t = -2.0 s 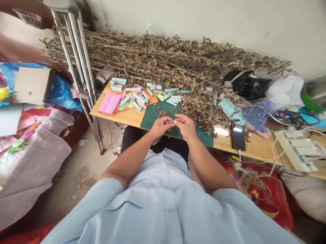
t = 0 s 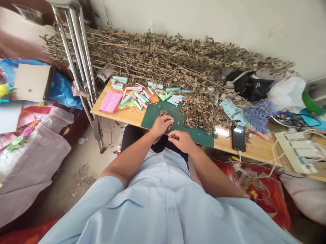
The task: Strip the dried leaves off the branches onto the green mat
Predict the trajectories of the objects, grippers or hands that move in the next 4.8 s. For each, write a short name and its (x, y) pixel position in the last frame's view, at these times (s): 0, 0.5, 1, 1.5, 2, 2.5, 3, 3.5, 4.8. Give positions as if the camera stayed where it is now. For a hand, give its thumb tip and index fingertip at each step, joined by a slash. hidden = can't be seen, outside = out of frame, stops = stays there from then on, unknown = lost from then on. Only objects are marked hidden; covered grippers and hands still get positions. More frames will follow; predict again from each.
small bunch of dried leaves: (170, 125) (170, 126) (171, 125) (172, 124) (165, 121) stops
left hand: (173, 121)/(174, 121) (173, 120)/(173, 122) (172, 122)/(174, 119) (174, 120)/(173, 119) (166, 119)/(166, 117) (166, 120)/(166, 119) stops
right hand: (170, 138)/(168, 136) (171, 127)/(171, 125) (175, 122)/(173, 122) (175, 123)/(173, 121) (167, 119)/(167, 119) (167, 120)/(168, 117) stops

